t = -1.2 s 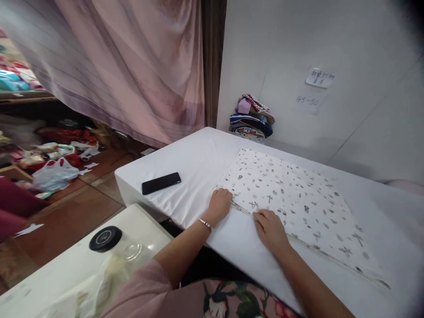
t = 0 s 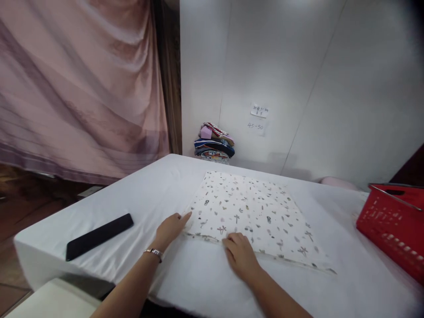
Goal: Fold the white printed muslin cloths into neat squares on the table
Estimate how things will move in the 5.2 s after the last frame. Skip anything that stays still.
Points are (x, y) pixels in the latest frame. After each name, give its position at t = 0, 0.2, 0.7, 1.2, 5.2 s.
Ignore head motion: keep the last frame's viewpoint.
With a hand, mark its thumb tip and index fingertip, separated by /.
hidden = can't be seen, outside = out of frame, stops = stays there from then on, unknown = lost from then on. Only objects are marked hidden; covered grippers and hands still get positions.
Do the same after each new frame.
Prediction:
left hand: (189, 214)/(182, 223) (187, 221)/(182, 224) (183, 220)/(177, 218) (176, 225)/(177, 219) (205, 173)/(204, 173)

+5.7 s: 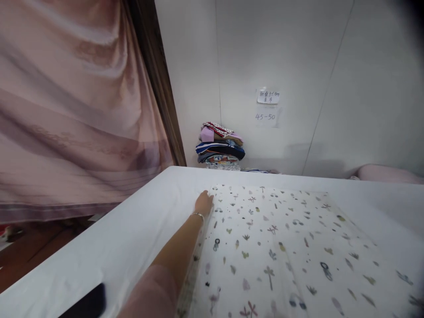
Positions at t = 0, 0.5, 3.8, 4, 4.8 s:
left hand: (212, 196)/(209, 193) (201, 246)/(194, 233) unknown

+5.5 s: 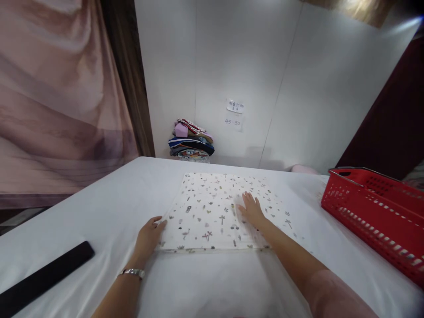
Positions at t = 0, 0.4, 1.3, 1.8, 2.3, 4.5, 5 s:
white printed muslin cloth: (229, 208) (229, 208) (229, 208) (229, 208) (234, 212) (279, 240) (267, 152)
left hand: (165, 220)/(162, 218) (164, 220)/(162, 219) (165, 221)/(163, 219) (166, 218)/(162, 218) (169, 216)/(169, 213) (169, 204)/(170, 190) unknown
right hand: (238, 205)/(243, 196) (229, 208)/(234, 199) (220, 227)/(224, 215) (204, 247)/(203, 228) (167, 245)/(167, 216) (352, 219)/(338, 208) (326, 113)/(326, 116)

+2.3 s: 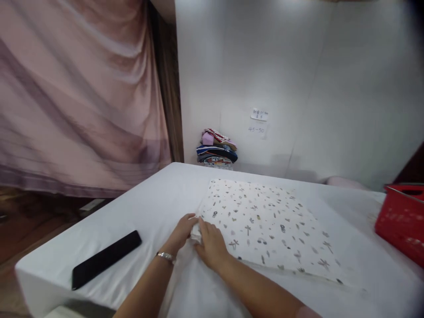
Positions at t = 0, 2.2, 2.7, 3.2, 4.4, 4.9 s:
white printed muslin cloth: (262, 223) (319, 263) (298, 160) (285, 184) (265, 231) (264, 227)
left hand: (200, 218)/(199, 215) (204, 207)/(204, 194) unknown
right hand: (198, 246)/(198, 218) outside/(406, 235) (379, 117)/(379, 120) unknown

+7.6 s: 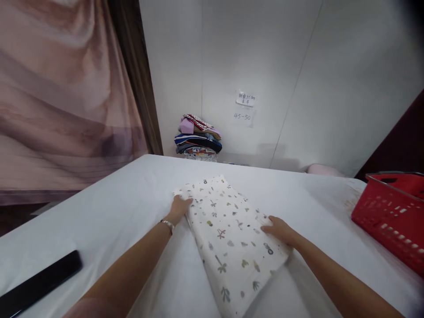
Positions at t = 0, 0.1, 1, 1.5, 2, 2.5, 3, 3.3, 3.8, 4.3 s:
white printed muslin cloth: (229, 228) (228, 229) (225, 232) (222, 224) (223, 226) (223, 226) (224, 229) (225, 235) (223, 238) (220, 243)
right hand: (263, 228)/(266, 220) (264, 230)/(268, 224) (267, 251)/(267, 260) (257, 232)/(254, 233) (252, 234)/(247, 230) (257, 245)/(253, 246) (256, 237)/(254, 222) (260, 244)/(259, 224) (254, 307)/(247, 280) (271, 317)/(256, 296)

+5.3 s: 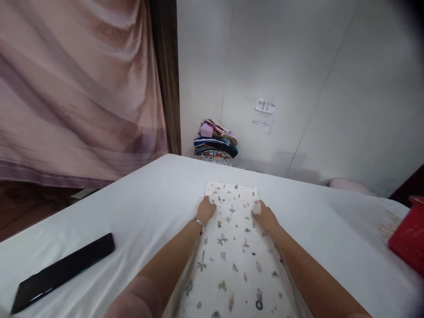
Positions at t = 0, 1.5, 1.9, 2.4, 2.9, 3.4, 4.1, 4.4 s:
white printed muslin cloth: (232, 246) (244, 211) stops
left hand: (214, 206)/(209, 198) (221, 248)/(224, 245) (260, 263)/(261, 257) (282, 252)/(279, 255) (280, 248)/(279, 257) (283, 255)/(282, 255) (284, 253)/(283, 259) (282, 254)/(283, 262)
right hand: (255, 214)/(260, 201) (288, 263)/(281, 251) (291, 256)/(286, 245) (288, 253)/(285, 242) stops

